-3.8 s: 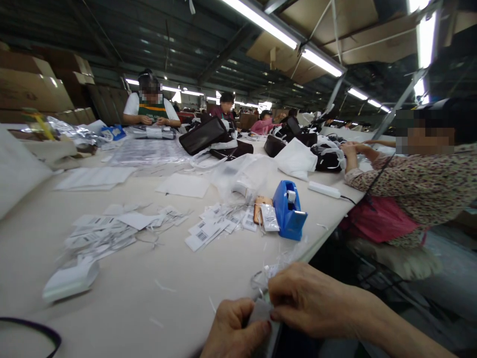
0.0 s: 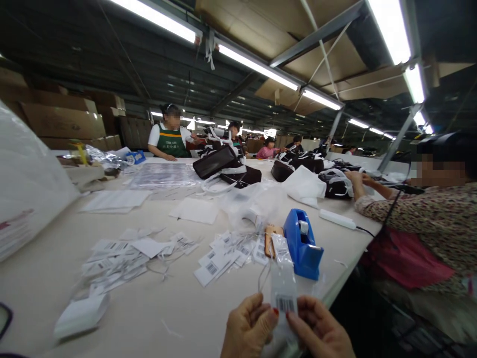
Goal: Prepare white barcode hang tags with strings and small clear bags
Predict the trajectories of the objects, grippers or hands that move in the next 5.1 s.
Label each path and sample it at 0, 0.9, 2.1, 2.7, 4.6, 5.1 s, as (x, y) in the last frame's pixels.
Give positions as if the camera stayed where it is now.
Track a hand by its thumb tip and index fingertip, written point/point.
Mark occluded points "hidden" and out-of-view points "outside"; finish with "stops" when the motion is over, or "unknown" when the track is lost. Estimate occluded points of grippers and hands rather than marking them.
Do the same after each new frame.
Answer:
white barcode hang tag in a clear bag: (284, 293) (213, 263) (210, 256) stops
white barcode hang tag with string: hidden hidden (207, 294) (215, 305) (217, 288) (205, 276)
left hand: (274, 309)/(270, 301) (204, 281)/(211, 278) (215, 270)/(229, 282) (225, 291)/(234, 294) (223, 297)/(226, 288) (213, 280)/(213, 272)

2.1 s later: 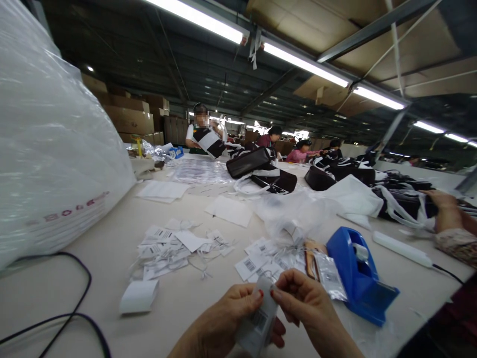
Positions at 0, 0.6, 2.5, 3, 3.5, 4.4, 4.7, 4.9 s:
white barcode hang tag with string: (258, 316) (267, 332) (261, 307) (246, 287) (248, 288) (248, 282) stops
small clear plastic bag: hidden hidden hidden hidden hidden (290, 279) (282, 284) (280, 284)
left hand: (267, 290)/(281, 307) (282, 320)/(288, 325) (271, 321)/(271, 310) (255, 295)/(254, 285) (256, 295)/(255, 285) (258, 289)/(260, 275) (261, 292)/(264, 280) (259, 293)/(265, 282)
right hand: (272, 288)/(280, 293) (278, 294)/(274, 293) (282, 285)/(278, 292) (291, 278)/(288, 287) (286, 269)/(286, 282) (301, 287)/(297, 289) (291, 293)/(289, 296) (289, 292)/(287, 295)

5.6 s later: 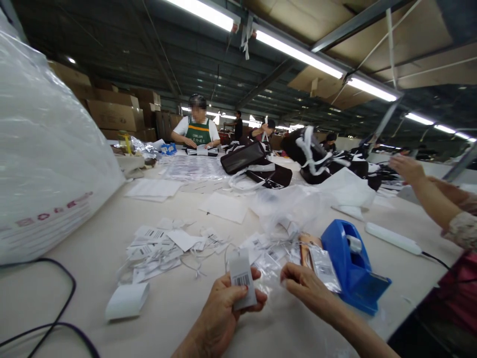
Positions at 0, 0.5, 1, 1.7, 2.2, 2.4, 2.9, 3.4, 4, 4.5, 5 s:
white barcode hang tag with string: (241, 279) (246, 283) (254, 292) (255, 293) (254, 294) (248, 289) (239, 278) (236, 276) (240, 278) (243, 281) (257, 301)
small clear plastic bag: (276, 275) (280, 287) (281, 285) (279, 291) (279, 298) (283, 304) (283, 326) (273, 329) (264, 330) (276, 302) (278, 305)
small clear plastic bag: (267, 267) (273, 280) (274, 276) (279, 287) stops
left hand: (250, 288)/(258, 274) (253, 294)/(259, 276) (264, 310)/(275, 296) (267, 306)/(276, 293) (266, 306)/(273, 291) (259, 298)/(265, 285) (252, 287)/(251, 272) (250, 284)/(249, 270) (255, 290)/(254, 275) (255, 297)/(255, 281) (271, 326)/(277, 303)
right hand: (287, 282)/(285, 286) (295, 285)/(291, 288) (289, 274)/(283, 284) (282, 291)/(285, 296) (283, 296)/(284, 304) (288, 302)/(292, 309) (288, 320)/(290, 329) (279, 325)/(277, 336) (268, 330)/(266, 346) (280, 297)/(279, 301) (284, 290)/(277, 286)

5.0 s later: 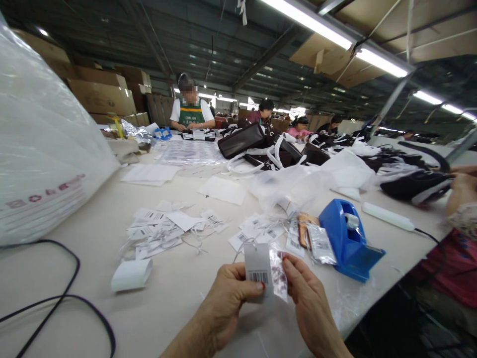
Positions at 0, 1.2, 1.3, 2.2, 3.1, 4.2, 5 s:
white barcode hang tag with string: (258, 271) (244, 256) (246, 255) (253, 263) (259, 272) stops
small clear plastic bag: (278, 275) (279, 308) (277, 308) (270, 312) (267, 316) (261, 319) (261, 319)
left hand: (272, 293)/(277, 273) (257, 268)/(258, 249) (260, 269)/(260, 251) (262, 273)/(270, 265) (267, 290)/(268, 292) (267, 290)/(273, 284) (267, 292)/(272, 286)
right hand: (284, 262)/(276, 259) (276, 303)/(280, 317) (273, 302)/(278, 316) (270, 302)/(272, 316) (263, 308)/(266, 322) (254, 312)/(250, 315) (254, 309)/(245, 303)

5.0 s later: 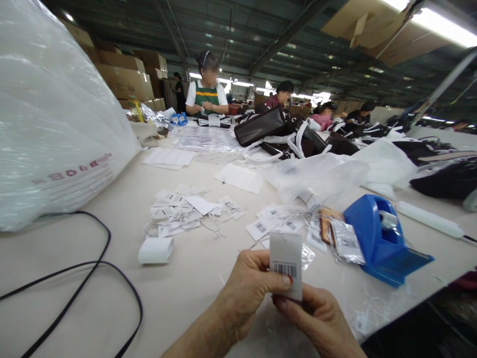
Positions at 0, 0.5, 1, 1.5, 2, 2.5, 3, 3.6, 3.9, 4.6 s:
white barcode hang tag with string: (285, 266) (285, 264) (281, 271) (290, 289) (286, 298) (289, 302) (296, 303) (298, 300) (294, 304) (283, 302)
small clear plastic bag: (284, 310) (285, 306) (283, 300) (292, 298) (287, 303) (290, 305) (297, 305) (298, 303) (294, 306) (283, 305)
left hand: (294, 285)/(300, 280) (293, 284)/(300, 281) (277, 246)/(278, 254) (286, 262)/(284, 264) (277, 254)/(276, 263) (279, 261)/(278, 267) (281, 253)/(288, 265) (301, 279)/(282, 272) (303, 280)/(285, 287) (301, 277)/(298, 283)
right hand: (277, 299)/(266, 292) (280, 291)/(272, 289) (278, 293)/(274, 303) (282, 277)/(281, 290) (276, 282)/(277, 296) (278, 269)/(274, 276) (287, 265)/(284, 273) (294, 262)/(292, 271) (293, 265)/(290, 269) (296, 268)/(294, 271)

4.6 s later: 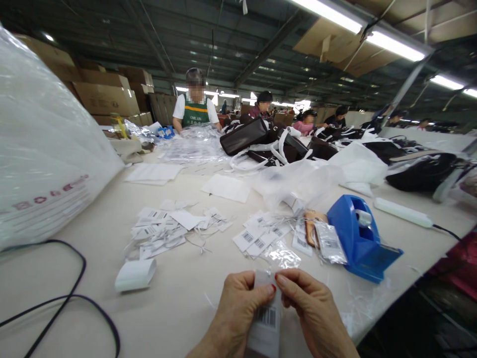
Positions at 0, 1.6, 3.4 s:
white barcode hang tag with string: (265, 314) (274, 342) (276, 320)
small clear plastic bag: (265, 317) (275, 342) (277, 321)
left hand: (282, 286)/(281, 292) (286, 331)/(279, 315) (293, 311)/(287, 311)
right hand: (277, 277)/(276, 281) outside/(289, 335) (382, 276)/(390, 291)

